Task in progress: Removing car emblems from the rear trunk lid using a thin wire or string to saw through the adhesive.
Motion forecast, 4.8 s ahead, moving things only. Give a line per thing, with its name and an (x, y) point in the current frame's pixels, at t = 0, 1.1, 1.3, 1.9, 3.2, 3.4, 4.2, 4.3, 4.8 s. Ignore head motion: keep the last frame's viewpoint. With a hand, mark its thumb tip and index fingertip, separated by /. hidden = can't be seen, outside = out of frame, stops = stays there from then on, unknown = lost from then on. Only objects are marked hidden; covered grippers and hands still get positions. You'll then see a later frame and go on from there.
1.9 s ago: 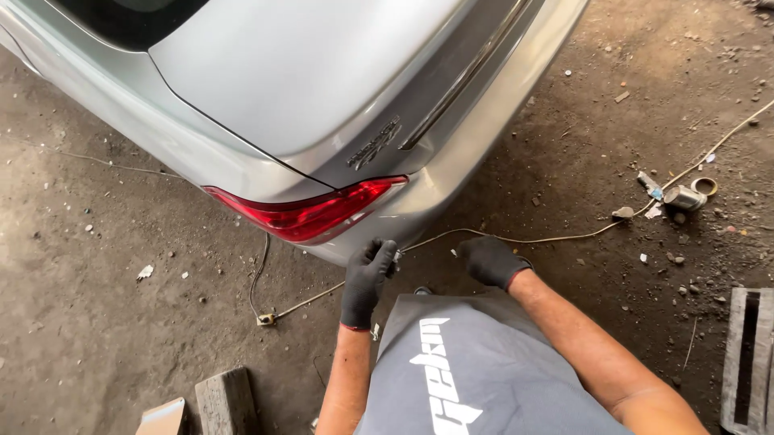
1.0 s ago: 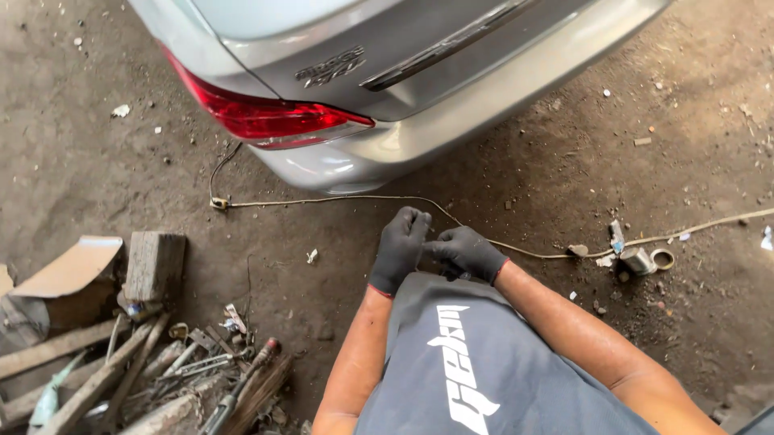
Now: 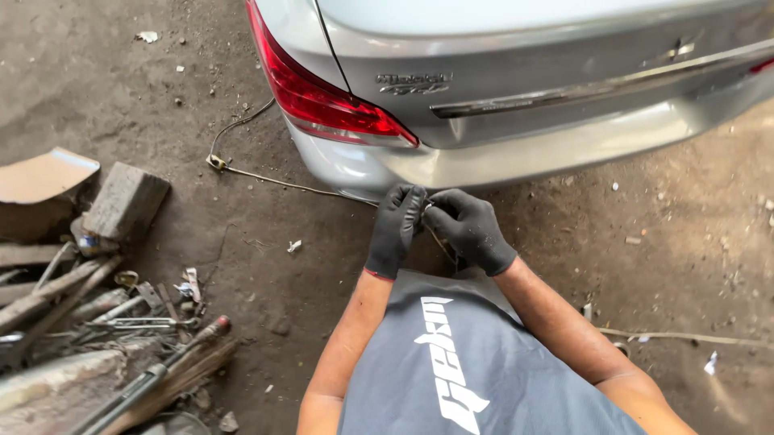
left hand: (418, 189)/(424, 197) (438, 110)/(444, 101) (438, 113)/(446, 102) (439, 112)/(448, 101) (451, 114)/(457, 105) (450, 113)/(454, 102) (447, 114)/(455, 104) (447, 114)/(453, 103) (446, 115)/(448, 104)
right hand: (431, 210)/(432, 200) (447, 108)/(457, 107) (446, 111)/(455, 107) (448, 109)/(454, 105) (457, 110)/(464, 102) (456, 113)/(463, 106) stops

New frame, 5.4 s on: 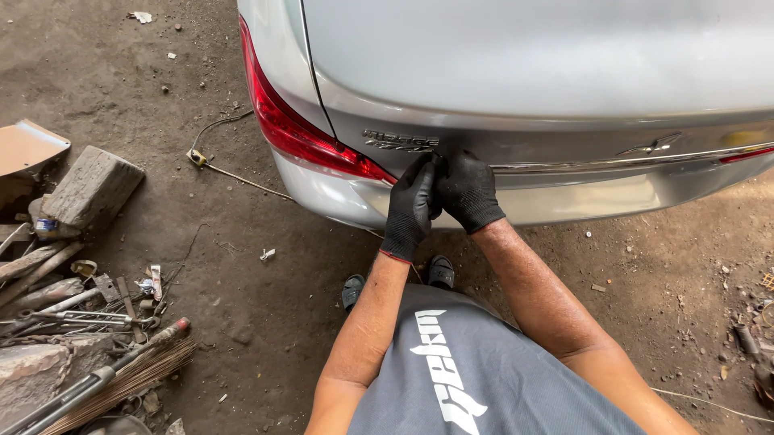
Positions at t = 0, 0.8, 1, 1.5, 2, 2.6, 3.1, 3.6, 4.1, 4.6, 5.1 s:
left hand: (430, 165)/(436, 155) (427, 168)/(437, 161) (427, 171)/(437, 162) (426, 177)/(431, 181) (425, 168)/(431, 161) (423, 170)/(427, 162) (420, 169)/(426, 162) (412, 182)/(415, 180) (417, 172)/(423, 177) (397, 162)/(408, 144) (391, 155)/(405, 144)
right hand: (436, 162)/(441, 154) (433, 169)/(438, 165) (434, 178)/(437, 171) (443, 186)/(442, 184) (431, 166)/(438, 156) (432, 166)/(436, 157) (428, 167)/(433, 165) (425, 188)/(423, 186) (428, 180)/(428, 178) (415, 148)/(422, 150) (406, 142)/(413, 145)

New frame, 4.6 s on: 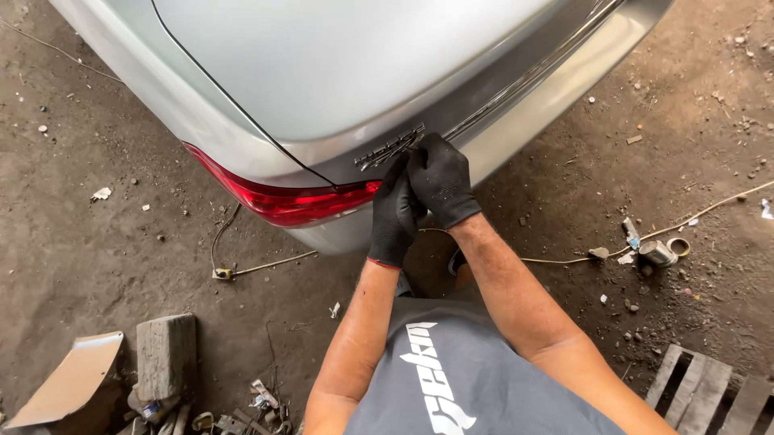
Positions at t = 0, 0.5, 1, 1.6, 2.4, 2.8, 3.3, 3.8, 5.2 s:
right hand: (413, 151)/(419, 148) (401, 152)/(408, 149) (398, 150)/(402, 145) (404, 152)/(408, 147) (399, 152)/(405, 148) (402, 153)/(408, 149) (400, 152)/(405, 148) (402, 151)/(407, 147) (398, 158)/(403, 148)

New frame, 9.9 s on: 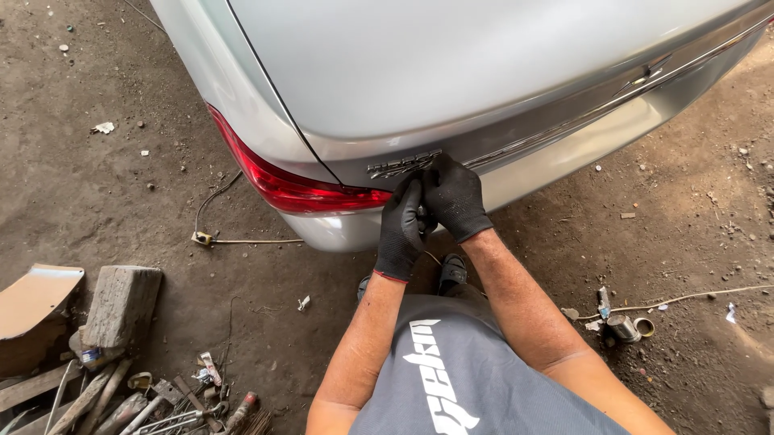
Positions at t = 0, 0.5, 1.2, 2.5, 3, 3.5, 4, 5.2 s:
right hand: (421, 177)/(430, 168) (426, 174)/(434, 171) (423, 177)/(429, 171) (422, 175)/(430, 171) (426, 180)/(423, 180) (426, 175)/(425, 184) (427, 174)/(429, 175) (420, 172)/(420, 179)

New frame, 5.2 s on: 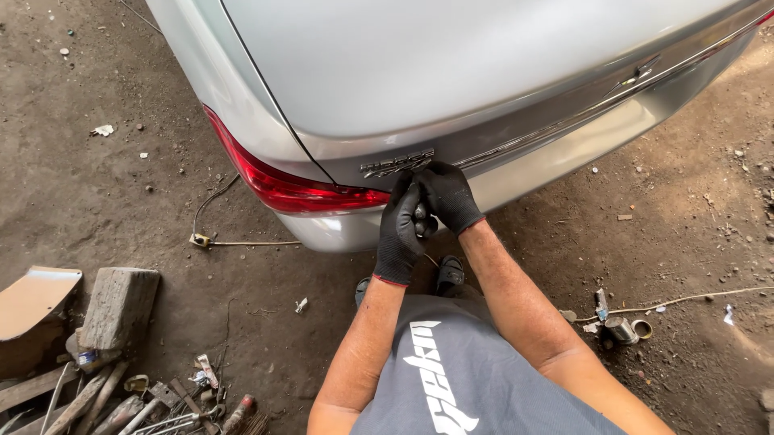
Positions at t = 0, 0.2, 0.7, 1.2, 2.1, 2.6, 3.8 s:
small chrome emblem pieces: (432, 221) (433, 222) hidden hidden hidden (419, 229) (331, 289)
left hand: (414, 186)/(417, 174) (413, 187)/(417, 175) (413, 186)/(416, 175) (415, 188)/(418, 174) (417, 190)/(418, 173) (408, 202)/(416, 206) (334, 265)/(338, 266)
right hand: (418, 175)/(418, 182) (419, 181)/(415, 186) (418, 175)/(417, 183) (416, 176)/(417, 184) (418, 177)/(417, 188) (418, 209)/(418, 221) (445, 185)/(448, 188)

